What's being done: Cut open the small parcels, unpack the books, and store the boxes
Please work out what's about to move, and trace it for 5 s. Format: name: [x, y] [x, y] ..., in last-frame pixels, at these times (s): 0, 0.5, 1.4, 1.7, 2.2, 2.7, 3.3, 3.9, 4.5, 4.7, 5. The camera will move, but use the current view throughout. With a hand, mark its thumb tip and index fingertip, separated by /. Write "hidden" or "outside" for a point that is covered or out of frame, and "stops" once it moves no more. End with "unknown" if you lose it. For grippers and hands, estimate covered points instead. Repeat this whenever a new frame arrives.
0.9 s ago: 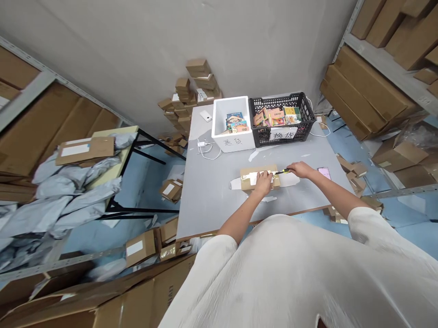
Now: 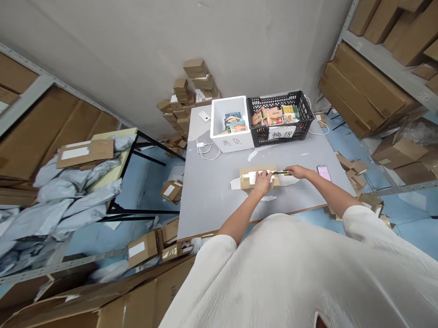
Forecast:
black and yellow utility knife: [284, 172] [293, 174] [288, 175] [289, 176] [292, 170] [299, 171] [302, 176] stops
left hand: [270, 187]/[272, 176] [271, 183]/[272, 168] [267, 174]/[270, 164] [266, 177]/[269, 164] [266, 177]/[268, 166] [258, 181]/[256, 174] [252, 186]/[243, 179] [253, 185]/[241, 172] [249, 189]/[252, 185] [251, 194]/[258, 186] [250, 195]/[258, 184]
right hand: [286, 173]/[285, 175] [290, 172]/[291, 174] [291, 179]/[286, 174] [290, 180]/[286, 175] [294, 173]/[291, 168] [299, 176]/[299, 173] [301, 179]/[303, 176] [275, 167]/[273, 160] [272, 171]/[271, 163] [270, 177]/[271, 164] [269, 181]/[269, 164]

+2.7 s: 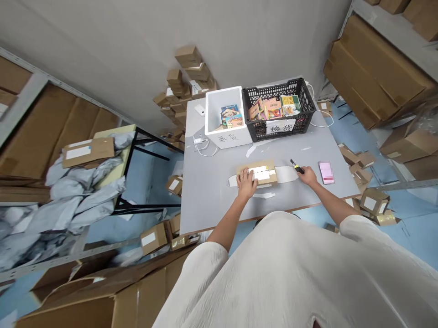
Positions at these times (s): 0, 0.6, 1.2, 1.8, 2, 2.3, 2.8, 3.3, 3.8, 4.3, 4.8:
black and yellow utility knife: [298, 168] [301, 172] [302, 178] stops
left hand: [255, 179]/[253, 171] [249, 184]/[240, 176] [250, 183]/[238, 170] [245, 187]/[249, 183] [248, 193]/[255, 184] [247, 193]/[255, 182] [246, 192]/[241, 172] [248, 193]/[246, 165] [249, 194]/[244, 167] stops
right hand: [299, 172]/[299, 169] [301, 175]/[303, 172] [272, 165]/[270, 157] [270, 168]/[269, 160] [267, 174]/[269, 160] [267, 178]/[267, 160] [280, 172]/[280, 158] [277, 171]/[274, 168] [262, 171]/[260, 168] [260, 169]/[259, 167] [260, 167]/[258, 166]

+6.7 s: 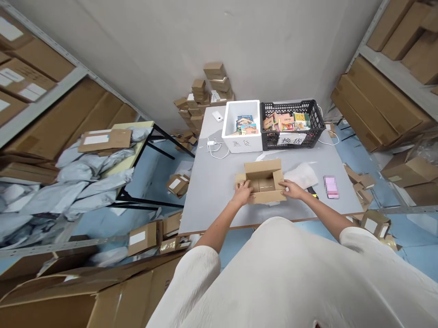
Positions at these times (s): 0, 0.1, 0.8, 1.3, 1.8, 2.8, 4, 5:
small taped cardboard parcel: [264, 181] [263, 182] [235, 171] [223, 168] stops
white translucent wrapping bag: [300, 176] [300, 176] [300, 176] [300, 176] [300, 176] [298, 181] [283, 186] [253, 168]
small peach-colored book: hidden hidden hidden hidden hidden [305, 179] [296, 177] [294, 181]
left hand: [253, 196]/[253, 193] [254, 196]/[254, 197] [224, 185]/[227, 187] [217, 183]/[223, 178] [251, 177]/[256, 173] [299, 196]/[299, 185] [275, 191]/[277, 188] [248, 173]/[251, 169]
right hand: [282, 193]/[277, 184] [282, 193]/[277, 184] [254, 181]/[250, 173] [245, 178]/[242, 171] [276, 179]/[273, 174] [304, 189]/[300, 192] [306, 178]/[303, 177] unknown

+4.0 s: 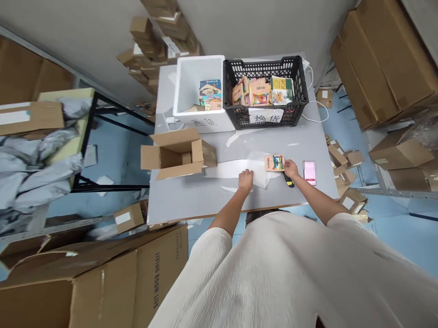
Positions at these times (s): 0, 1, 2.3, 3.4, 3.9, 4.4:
white translucent wrapping bag: [259, 173] [215, 157] [174, 159] [179, 155] stops
small peach-colored book: [274, 163] [270, 168] [270, 168] [266, 167] [258, 168] [257, 169]
left hand: [249, 179]/[252, 175] [207, 166]/[212, 160] [188, 163]/[196, 157] [263, 183]/[266, 180] [256, 183]/[257, 175] unknown

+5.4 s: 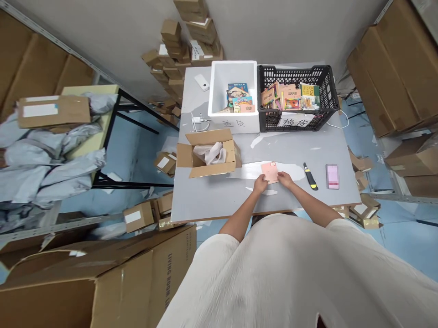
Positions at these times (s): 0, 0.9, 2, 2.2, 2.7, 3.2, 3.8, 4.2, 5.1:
small taped cardboard parcel: [210, 153] [210, 153] [210, 153] [210, 153] [210, 153] [210, 153] [210, 153] [210, 153] [209, 175]
small peach-colored book: [270, 172] [275, 171] [270, 170] [264, 162] [245, 128] [241, 108] stops
left hand: [266, 181]/[265, 175] [271, 174]/[271, 172] [270, 178]/[266, 174] [262, 170]/[259, 165] [243, 139]/[243, 135] unknown
right hand: [278, 178]/[275, 174] [279, 174]/[278, 175] [275, 178]/[275, 175] [270, 169]/[270, 167] [251, 136]/[254, 135] [247, 126]/[252, 123] [239, 149]/[240, 147] [236, 156]/[236, 153] [244, 170]/[242, 166]

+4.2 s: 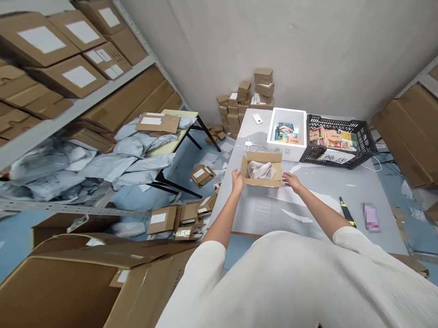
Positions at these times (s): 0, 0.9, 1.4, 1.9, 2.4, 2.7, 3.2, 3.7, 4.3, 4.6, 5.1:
small taped cardboard parcel: [263, 169] [270, 185] [246, 221] [130, 279] outside outside outside outside hidden hidden hidden
right hand: [283, 176]/[282, 174] [289, 189]/[286, 185] [271, 203]/[269, 199] [215, 215]/[215, 206] [191, 230]/[191, 226] [181, 236]/[180, 235] [155, 259]/[154, 257] [99, 309]/[98, 307] [120, 290]/[119, 291] [141, 280]/[140, 280] [146, 281]/[146, 278]

